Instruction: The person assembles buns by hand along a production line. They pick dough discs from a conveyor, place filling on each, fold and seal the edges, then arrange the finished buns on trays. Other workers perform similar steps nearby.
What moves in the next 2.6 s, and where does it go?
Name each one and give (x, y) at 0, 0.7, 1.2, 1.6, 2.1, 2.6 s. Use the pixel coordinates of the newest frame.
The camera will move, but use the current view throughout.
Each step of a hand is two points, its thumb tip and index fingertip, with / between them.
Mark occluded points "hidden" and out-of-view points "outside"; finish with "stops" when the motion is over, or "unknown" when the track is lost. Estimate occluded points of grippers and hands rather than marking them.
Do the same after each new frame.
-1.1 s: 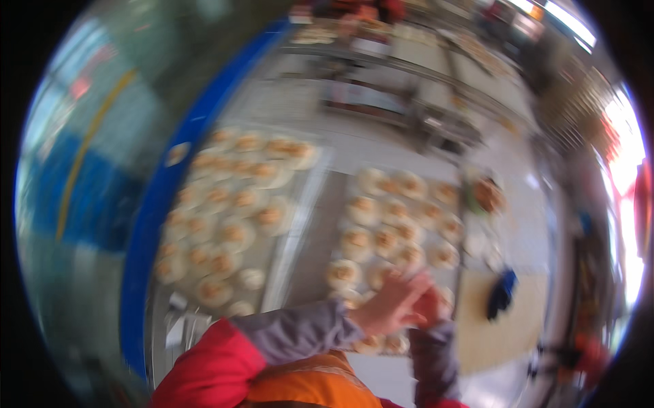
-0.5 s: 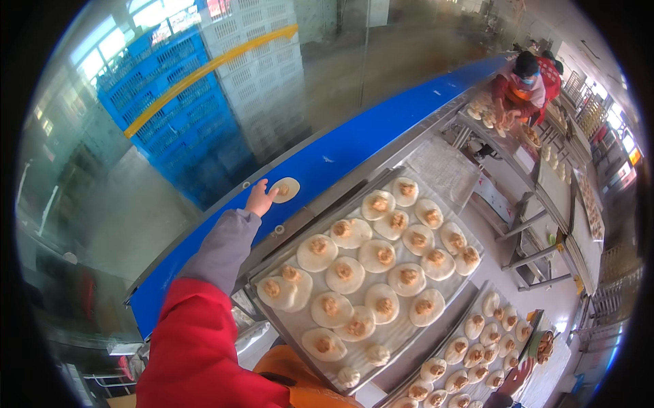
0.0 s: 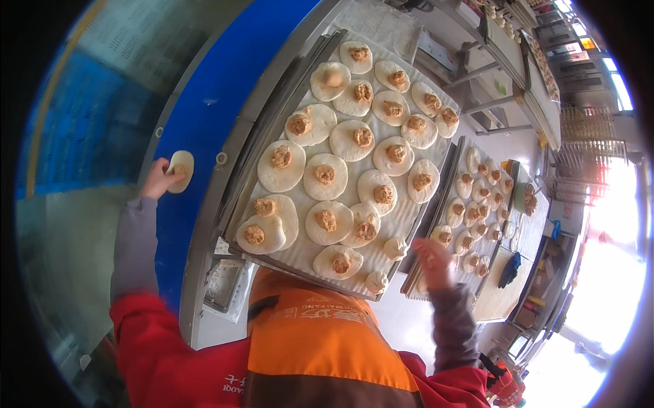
dough disc with filling: (180, 171) (231, 264) (319, 255) stops
dough disc with filling: (338, 262) (330, 266) (356, 270) hidden hidden hidden
dough disc with filling: (260, 235) (260, 235) (260, 235) (261, 237) (271, 241) (265, 248)
left hand: (181, 174)/(171, 164) (231, 272)/(226, 247) (297, 254)/(292, 233) (262, 241)/(253, 225) (264, 250)/(262, 232) (260, 250)/(269, 234)
right hand: (419, 254)/(418, 243) (333, 273)/(344, 258) (349, 243)/(350, 227) (277, 237)/(281, 225) (293, 250)/(297, 234) (289, 213)/(283, 190)

